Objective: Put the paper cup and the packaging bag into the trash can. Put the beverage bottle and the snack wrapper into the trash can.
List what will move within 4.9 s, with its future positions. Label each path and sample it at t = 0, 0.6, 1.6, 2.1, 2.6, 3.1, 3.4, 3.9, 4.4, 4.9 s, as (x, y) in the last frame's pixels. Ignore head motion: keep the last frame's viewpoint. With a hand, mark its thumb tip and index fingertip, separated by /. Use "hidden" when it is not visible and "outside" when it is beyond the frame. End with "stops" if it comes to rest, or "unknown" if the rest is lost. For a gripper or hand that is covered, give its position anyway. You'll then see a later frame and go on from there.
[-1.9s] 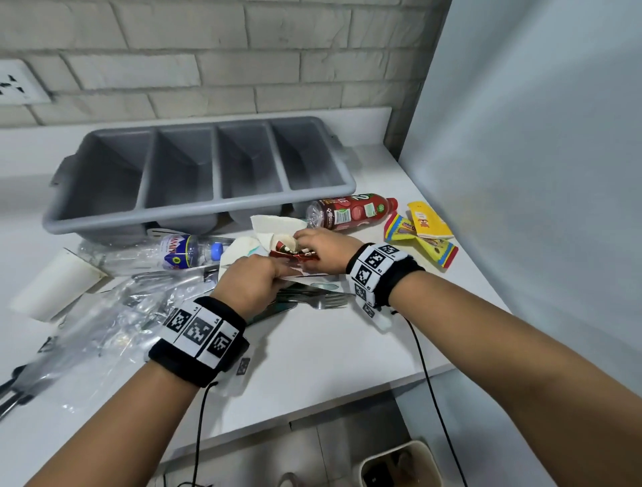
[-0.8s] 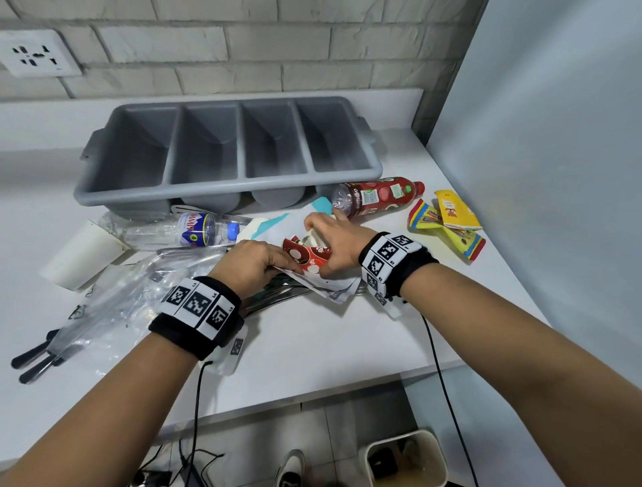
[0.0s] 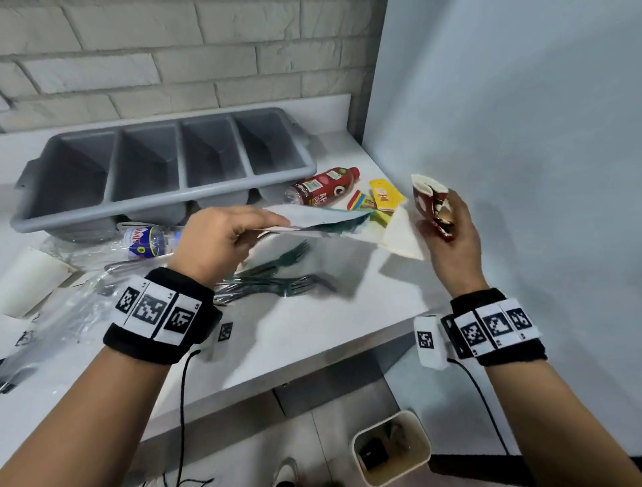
crushed red paper cup: (433, 206) (522, 386) (406, 454) (396, 440) hidden hidden hidden hidden hidden hidden
folded white paper cup: (403, 235) (473, 403) (393, 458) (389, 459) stops
silver and teal packaging bag: (313, 221) (444, 345) (396, 430) (393, 428) (374, 445) stops
red beverage bottle: (323, 187) (323, 187) (323, 187) (323, 187) (323, 187) (323, 187) (339, 182) (340, 183) (340, 189) (358, 198)
yellow snack wrappers: (379, 200) (379, 200) (379, 200) (379, 200) (379, 200) (379, 200) (379, 200) (375, 201) (366, 208) (420, 236)
left hand: (266, 226)/(287, 218) (403, 347)/(412, 339) (382, 432)/(389, 426) (388, 439)/(389, 426) (419, 421)/(425, 420) (429, 300)/(433, 293) (356, 192)/(344, 176) (333, 197)/(326, 173) (329, 202)/(326, 179) (371, 204)/(352, 175)
right hand: (419, 224)/(435, 191) (495, 393)/(500, 381) (400, 464)/(415, 460) (389, 451)/(409, 446) (436, 437)/(435, 426) (475, 333)/(470, 317) (412, 228)/(415, 205) (381, 234)/(383, 183) (381, 226)/(380, 197) (430, 238)/(414, 229)

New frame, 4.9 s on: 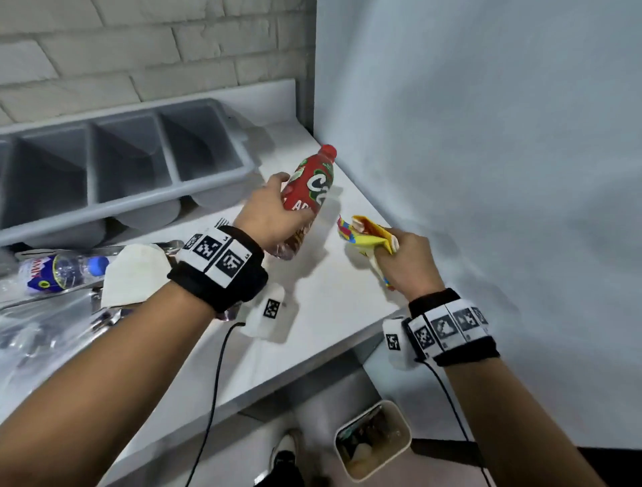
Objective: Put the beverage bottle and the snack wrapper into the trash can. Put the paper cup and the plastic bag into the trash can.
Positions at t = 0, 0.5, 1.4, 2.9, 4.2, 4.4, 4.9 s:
red beverage bottle: (305, 197) (385, 403) (374, 427) hidden hidden hidden (372, 420)
yellow snack wrappers: (369, 238) (448, 433) (381, 448) hidden hidden hidden (380, 447)
clear plastic bag: (40, 346) hidden hidden (16, 349) (26, 274) (53, 282) (108, 267)
flattened white paper cup: (135, 274) (135, 274) (135, 274) (135, 274) (148, 270) (150, 267) (204, 281)
left hand: (310, 208)/(289, 175) (388, 448)/(382, 391) (369, 447)/(368, 433) (18, 376)/(11, 351) outside outside outside
right hand: (380, 240)/(363, 231) (455, 444)/(450, 444) (374, 452)/(381, 450) (173, 333)/(164, 315) (134, 262)/(127, 242) (141, 261)/(132, 240) (216, 285)/(204, 255)

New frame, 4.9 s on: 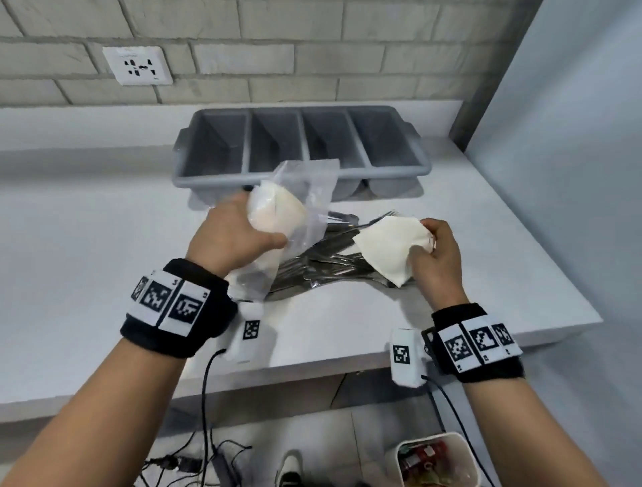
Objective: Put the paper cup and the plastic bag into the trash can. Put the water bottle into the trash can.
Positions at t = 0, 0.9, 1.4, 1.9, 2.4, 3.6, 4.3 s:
white paper cup: (275, 211) (439, 439) (430, 461) (424, 454) (420, 457) stops
clear plastic bag: (293, 221) (457, 456) (428, 475) (419, 477) (421, 474) hidden hidden
flattened white paper cup: (391, 247) (524, 478) (452, 481) (439, 477) hidden hidden hidden
left hand: (287, 237)/(260, 200) (469, 459)/(444, 418) (445, 482)/(439, 448) (430, 472)/(425, 468) (429, 470)/(436, 456) unknown
right hand: (417, 250)/(415, 223) outside (448, 484)/(453, 484) (437, 478)/(434, 476) (444, 484)/(442, 474) unknown

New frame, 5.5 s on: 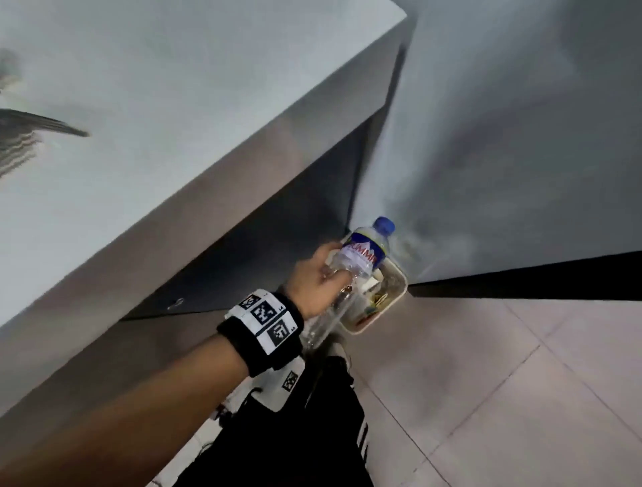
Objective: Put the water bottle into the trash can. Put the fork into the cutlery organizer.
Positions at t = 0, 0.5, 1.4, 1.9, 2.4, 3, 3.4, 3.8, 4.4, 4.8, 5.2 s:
bunch of metal forks: (22, 136) (22, 136) (22, 136) (22, 136) (22, 136) (34, 128) outside outside outside outside outside

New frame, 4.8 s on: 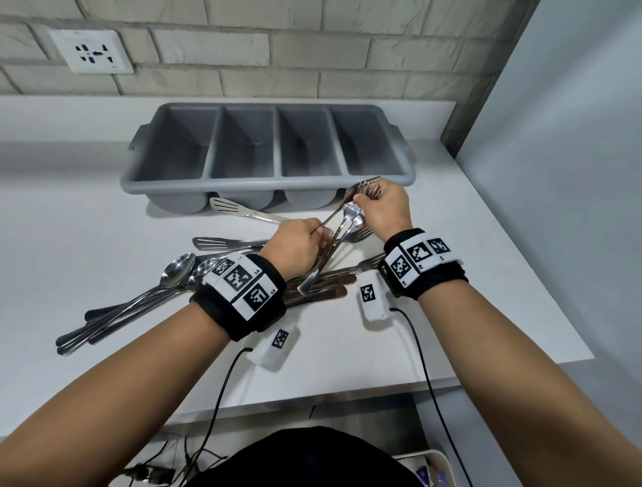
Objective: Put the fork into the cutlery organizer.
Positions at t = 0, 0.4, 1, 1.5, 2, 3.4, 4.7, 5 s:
bunch of metal forks: (341, 221) (335, 195) (320, 216) (301, 224) (311, 213) (297, 189) (176, 130) (184, 141)
metal tongs: (251, 218) (251, 218) (251, 218) (251, 218) (251, 218) (251, 218) (217, 117) (219, 130)
left hand: (317, 228)/(329, 241) (310, 210)/(317, 219) (304, 231)/(309, 248) (284, 246)/(288, 255) (294, 231)/(301, 242) (289, 208)/(299, 213) (156, 142)/(163, 149) (165, 146)/(175, 157)
right hand: (360, 194)/(356, 192) (398, 180)/(394, 172) (363, 225)/(386, 207) (371, 232)/(375, 233) (391, 213)/(386, 205) (327, 161)/(333, 154) (246, 159)/(258, 156) (240, 159)/(252, 163)

